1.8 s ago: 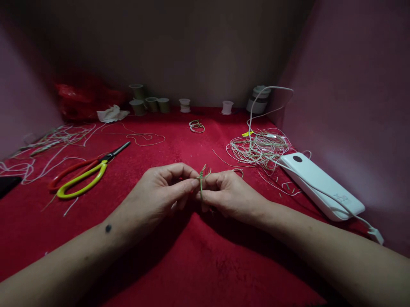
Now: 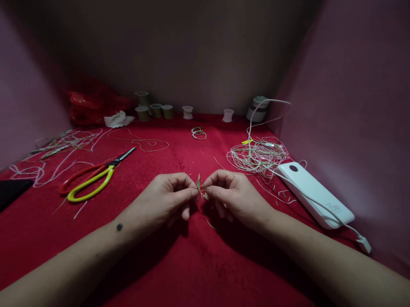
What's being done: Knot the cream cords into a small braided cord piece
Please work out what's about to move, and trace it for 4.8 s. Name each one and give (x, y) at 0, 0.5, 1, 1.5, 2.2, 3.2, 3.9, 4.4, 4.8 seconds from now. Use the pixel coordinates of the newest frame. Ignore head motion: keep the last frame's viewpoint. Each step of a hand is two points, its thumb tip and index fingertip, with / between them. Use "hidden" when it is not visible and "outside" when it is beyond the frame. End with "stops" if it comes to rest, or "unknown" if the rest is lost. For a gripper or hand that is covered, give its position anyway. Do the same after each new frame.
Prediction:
left hand: (201, 189)/(196, 197) (202, 190)/(197, 195) (201, 190)/(196, 196) (202, 193)/(197, 199) (201, 192)/(196, 202) (202, 190)/(197, 200) (204, 191)/(198, 202) (198, 190)/(192, 194) (192, 191)/(185, 197)
right hand: (206, 189)/(205, 189) (209, 186)/(207, 187) (202, 193)/(205, 195) (201, 195)/(204, 203) (202, 195)/(203, 204) (210, 190)/(213, 201) (205, 181)/(208, 186) (212, 178)/(213, 179) (212, 183)/(213, 184)

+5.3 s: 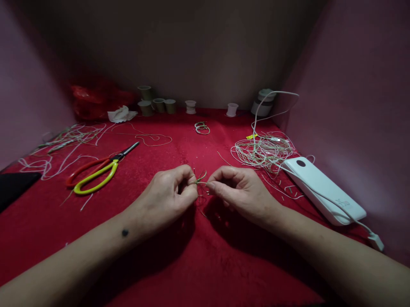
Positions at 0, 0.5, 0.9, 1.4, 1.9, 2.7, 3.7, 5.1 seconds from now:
small green and cream braided cord piece: (198, 182) (200, 184) (201, 187) (202, 190) (202, 194) (202, 189) (201, 195) (207, 198)
left hand: (195, 188)/(192, 193) (199, 189)/(193, 196) (200, 191)/(194, 199) (199, 194)/(195, 201) (197, 195)/(196, 203) (198, 191)/(194, 203) (197, 199)/(194, 207) (204, 208)/(201, 211)
right hand: (206, 184)/(209, 192) (208, 189)/(207, 196) (208, 191)/(209, 198) (208, 194)/(207, 198) (205, 195)/(209, 195) (211, 195)/(210, 192) (207, 195)/(202, 200) (212, 185)/(209, 186)

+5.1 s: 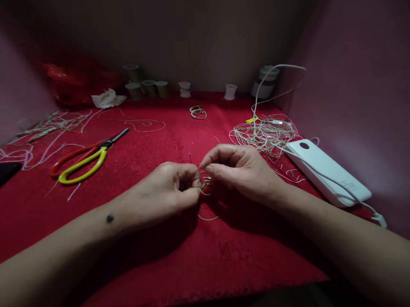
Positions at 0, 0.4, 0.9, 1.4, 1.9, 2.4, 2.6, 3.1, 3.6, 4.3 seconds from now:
small green and cream braided cord piece: (202, 183) (202, 181) (199, 174) (198, 173) (199, 177) (198, 181) (198, 180) (198, 181) (203, 183) (205, 174)
left hand: (199, 194)/(196, 197) (205, 189)/(195, 195) (200, 182)/(194, 186) (198, 181)/(195, 187) (202, 184)/(197, 187) (199, 198)/(200, 199) (199, 198)/(200, 199) (201, 197)/(200, 198) (206, 187)/(205, 194) (205, 176)/(201, 186)
right hand: (208, 169)/(204, 170) (207, 170)/(207, 167) (212, 166)/(211, 170) (206, 176)/(201, 180) (209, 176)/(202, 181) (203, 177)/(199, 179) (204, 177)/(203, 180) (205, 178)/(202, 182) (205, 173)/(202, 178) (221, 153)/(218, 154)

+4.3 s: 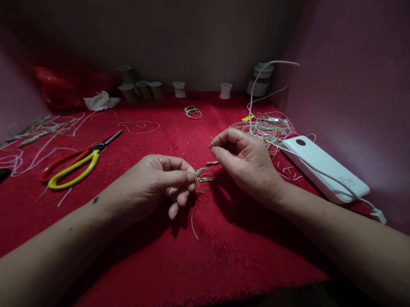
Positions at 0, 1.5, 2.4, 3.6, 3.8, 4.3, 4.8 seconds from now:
small green and cream braided cord piece: (198, 174) (188, 156) stops
left hand: (198, 176)/(195, 187) (190, 160)/(184, 164) (191, 160)/(185, 166) (192, 161)/(189, 166) stops
right hand: (215, 152)/(211, 154) (204, 155)/(208, 157) (210, 145)/(215, 145) (195, 165)/(200, 155) (196, 165)/(200, 154) (196, 162)/(206, 149) (197, 164)/(206, 149)

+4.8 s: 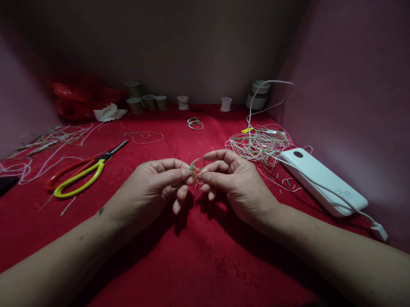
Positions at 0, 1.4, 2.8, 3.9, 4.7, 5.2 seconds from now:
small green and cream braided cord piece: (192, 169) (198, 184) (197, 184) (198, 184) (201, 190) (189, 199)
left hand: (194, 172)/(192, 178) (202, 186)/(197, 195) (200, 187)/(195, 193) (199, 187)/(194, 194) (200, 194)/(196, 200) (190, 205)/(195, 211)
right hand: (199, 175)/(208, 160) (198, 180)/(199, 180) (205, 168)/(208, 170) (205, 164)/(204, 165) (211, 167)/(205, 165) (195, 192)/(192, 202)

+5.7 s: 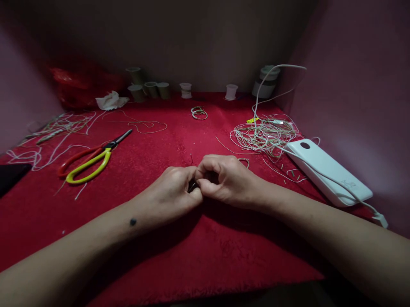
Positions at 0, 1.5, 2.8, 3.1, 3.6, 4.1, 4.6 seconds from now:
small green and cream braided cord piece: (194, 185) (204, 184) (200, 161) (201, 161) (200, 165) stops
left hand: (197, 190)/(199, 196) (203, 193)/(201, 195) (204, 166)/(199, 172) (204, 159)/(202, 175) (203, 162)/(197, 177) (202, 161)/(201, 174) (201, 160)/(197, 176)
right hand: (205, 182)/(202, 186) (205, 167)/(204, 171) (200, 159)/(202, 164) stops

